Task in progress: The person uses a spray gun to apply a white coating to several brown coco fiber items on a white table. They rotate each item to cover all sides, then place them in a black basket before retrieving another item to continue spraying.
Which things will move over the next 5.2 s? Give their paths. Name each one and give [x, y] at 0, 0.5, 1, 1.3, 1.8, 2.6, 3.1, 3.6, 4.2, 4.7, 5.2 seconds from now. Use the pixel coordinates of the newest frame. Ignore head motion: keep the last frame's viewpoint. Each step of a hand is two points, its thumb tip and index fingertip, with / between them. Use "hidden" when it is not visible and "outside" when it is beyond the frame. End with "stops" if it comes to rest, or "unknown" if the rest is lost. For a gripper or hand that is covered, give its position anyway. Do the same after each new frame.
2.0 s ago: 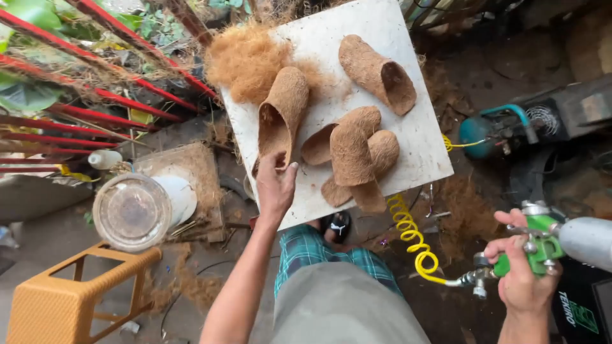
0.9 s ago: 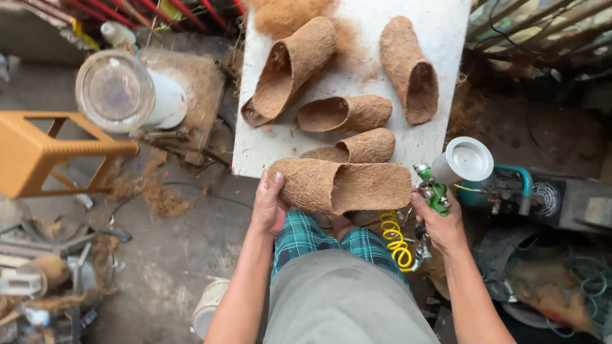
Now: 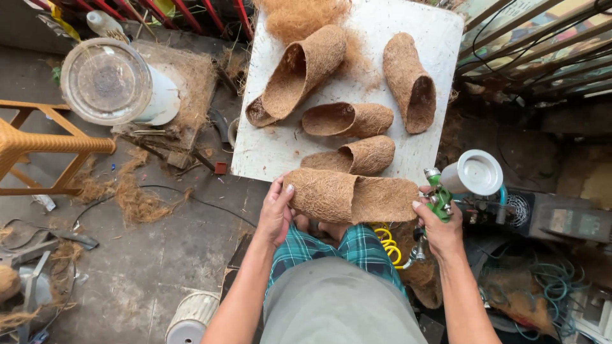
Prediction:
brown coco fiber slipper: [349, 197] [369, 179] [424, 168] [438, 153] [458, 143] [469, 135] [495, 144] [497, 145] [499, 149] [499, 157] [491, 150]
green spray gun with silver cup and yellow hose: [449, 191] [467, 173] [507, 155] [525, 151] [569, 152] [568, 144] [534, 146] [541, 141] [532, 138] [523, 149] [536, 137]
left hand: [293, 186]/[291, 172] [317, 200]/[314, 177] [416, 197]/[422, 163] [446, 189]/[460, 168] [504, 186]/[484, 165] [429, 137]/[449, 111] [458, 122]/[476, 116] [462, 120]/[476, 113] [468, 123]/[480, 121] [469, 118]/[484, 117] [461, 121]/[471, 118]
right hand: [414, 204]/[423, 189] [432, 191]/[441, 173] [478, 178]/[482, 163] [492, 176]/[501, 166] [516, 169]/[527, 150] [536, 162]/[529, 155] [522, 170]/[529, 171] [527, 168]/[544, 176] [528, 166]/[547, 173] [526, 174]/[540, 178] [521, 164]/[540, 173]

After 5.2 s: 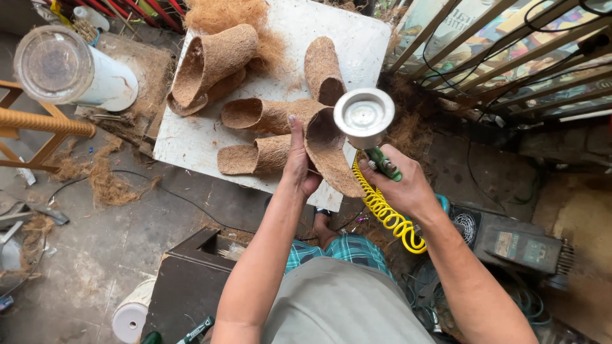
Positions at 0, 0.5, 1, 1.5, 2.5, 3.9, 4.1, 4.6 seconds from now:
brown coco fiber slipper: [325, 145] [327, 151] [328, 162] [316, 144] [276, 120] [270, 130] [265, 126] [270, 134]
green spray gun with silver cup and yellow hose: [370, 137] [372, 131] [353, 146] [355, 156] [342, 174] [362, 151] [358, 161] [355, 157]
left hand: [292, 114]/[332, 116] [300, 112]/[340, 117] [309, 111]/[334, 116] [300, 119]/[327, 121] [276, 145]/[266, 117] [253, 150]/[253, 125] [249, 145]/[248, 120] [248, 146]/[253, 123]
right hand: [355, 162]/[377, 173] [351, 157]/[373, 170] [349, 173]/[367, 178] [352, 182]/[371, 187] [336, 201]/[342, 197] [352, 181]/[367, 187] [350, 191]/[366, 196] [332, 176]/[342, 179]

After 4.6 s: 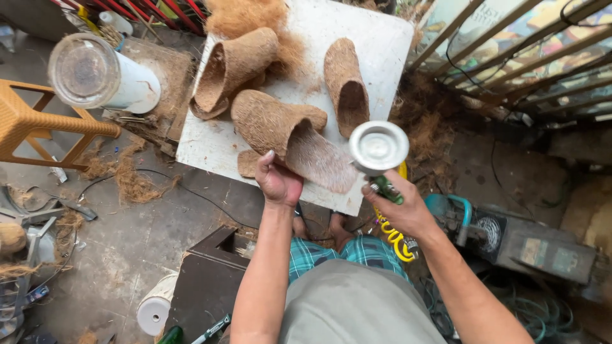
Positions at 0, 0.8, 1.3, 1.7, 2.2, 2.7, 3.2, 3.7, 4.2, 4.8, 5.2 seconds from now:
brown coco fiber slipper: [292, 140] [322, 160] [332, 174] [321, 116] [340, 108] [341, 112] [341, 112] [341, 116] [341, 118] [339, 124] [344, 130]
green spray gun with silver cup and yellow hose: [380, 165] [410, 172] [427, 155] [439, 165] [393, 167] [413, 152] [418, 147] [383, 164] [414, 138] [381, 161] [409, 136]
left hand: [270, 152]/[275, 129] [259, 143]/[259, 121] [277, 165]/[280, 141] [287, 143]/[277, 128] [320, 137]/[295, 118] [319, 143]/[296, 121] [327, 148]/[301, 120] [336, 159]/[312, 124] [329, 165]/[308, 129] [325, 166]/[314, 131] [318, 172]/[314, 139]
right hand: [356, 185]/[366, 187] [380, 187]/[387, 169] [396, 172]/[406, 161] [400, 176]/[404, 187] [370, 185]/[389, 198] [385, 166]/[404, 183] [394, 170]/[409, 185] [368, 186]/[379, 193] [388, 164]/[408, 180] [369, 183]/[377, 191] [387, 165]/[403, 181]

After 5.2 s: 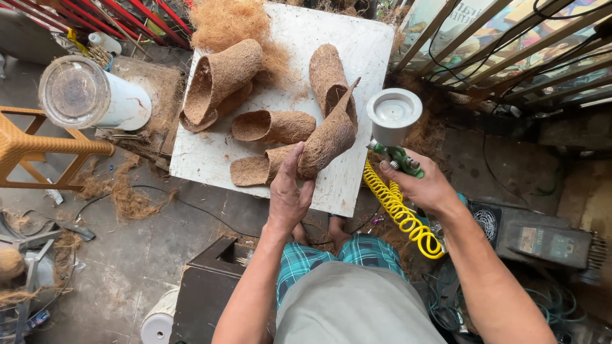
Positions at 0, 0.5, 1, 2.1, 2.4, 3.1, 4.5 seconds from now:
brown coco fiber slipper: [330, 134] [324, 129] [331, 138] [325, 124] [325, 124] [334, 131] [285, 144]
green spray gun with silver cup and yellow hose: [393, 136] [368, 162] [393, 129] [392, 160] [372, 167] [415, 136] [410, 155]
left hand: [308, 177]/[301, 145] [306, 170]/[318, 150] [312, 177]/[324, 168] [315, 158]/[294, 153] [323, 153]/[298, 149] [317, 166]/[296, 157] [298, 166]/[291, 149]
right hand: [373, 165]/[391, 179] [365, 188]/[375, 193] [381, 162]/[398, 171] [371, 171]/[375, 180] [357, 188]/[371, 196] [390, 158]/[401, 169] [380, 174]/[388, 186]

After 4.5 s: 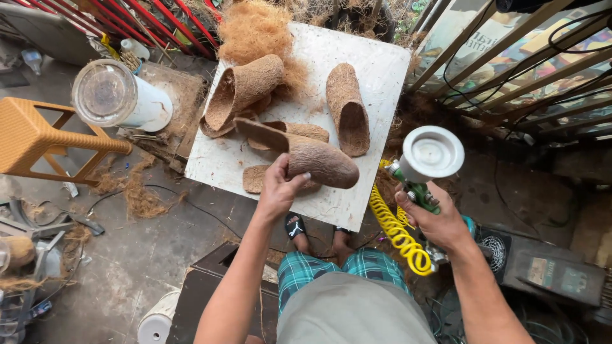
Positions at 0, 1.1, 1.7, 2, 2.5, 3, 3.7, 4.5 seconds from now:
brown coco fiber slipper: [301, 154] [276, 152] [300, 154] [304, 154] [295, 158] [298, 159] [281, 167] [297, 190]
green spray gun with silver cup and yellow hose: [423, 174] [378, 159] [388, 162] [388, 162] [396, 170] [370, 187] [345, 206] [367, 164]
left hand: [312, 176]/[307, 159] [298, 180]/[297, 168] [293, 175]/[283, 160] [298, 174]/[288, 159] [306, 175]/[299, 162] [288, 179]/[287, 173] [250, 169]/[254, 156] [273, 185]/[282, 173]
right hand: [392, 190]/[399, 203] [370, 186]/[385, 196] [379, 190]/[389, 199] [377, 189]/[388, 197] [378, 189]/[391, 201] [367, 215]/[365, 203] [341, 231]/[340, 224] [358, 192]/[371, 200]

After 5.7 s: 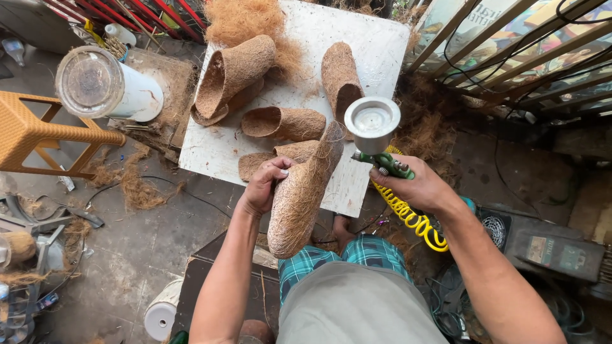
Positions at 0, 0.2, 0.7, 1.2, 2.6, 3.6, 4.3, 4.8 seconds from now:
brown coco fiber slipper: [302, 191] [304, 187] [310, 171] [303, 146] [315, 136] [300, 132] [288, 139] [312, 157]
green spray gun with silver cup and yellow hose: [375, 143] [370, 152] [364, 164] [365, 171] [421, 138] [380, 161] [402, 159] [377, 149]
left hand: [284, 176]/[297, 167] [287, 171]/[298, 162] [294, 155]/[304, 148] [285, 138]/[291, 129] [316, 170]/[311, 160] [303, 159]/[300, 159] [289, 164]/[288, 154] [303, 178]/[307, 165]
right hand: [367, 174]/[383, 181] [364, 181]/[377, 187] [364, 196]/[371, 200] [366, 200]/[377, 205] [373, 163]/[390, 146] [366, 183]/[380, 193] [388, 182]/[403, 191] [370, 180]/[375, 181]

